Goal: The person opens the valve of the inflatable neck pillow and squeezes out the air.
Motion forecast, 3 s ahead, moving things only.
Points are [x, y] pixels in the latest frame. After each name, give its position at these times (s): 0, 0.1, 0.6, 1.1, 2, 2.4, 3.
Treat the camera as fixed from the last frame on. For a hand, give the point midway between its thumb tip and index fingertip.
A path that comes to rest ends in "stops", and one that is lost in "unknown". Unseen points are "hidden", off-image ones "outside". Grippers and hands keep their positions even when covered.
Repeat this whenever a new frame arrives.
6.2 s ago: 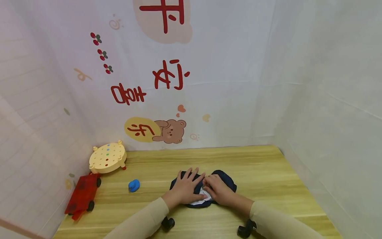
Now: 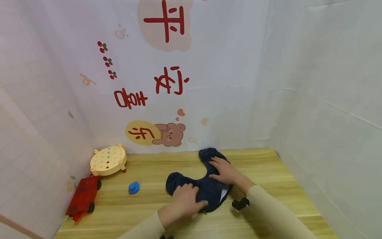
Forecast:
navy inflatable neck pillow: [211, 188] [209, 191] [211, 190] [211, 188] [206, 174] [205, 172] [203, 166]
left hand: [201, 197] [190, 184] [175, 195] [192, 173] [186, 188] [189, 187] [185, 189]
right hand: [210, 171] [208, 176] [214, 194] [204, 190] [226, 182] [217, 188] [214, 178]

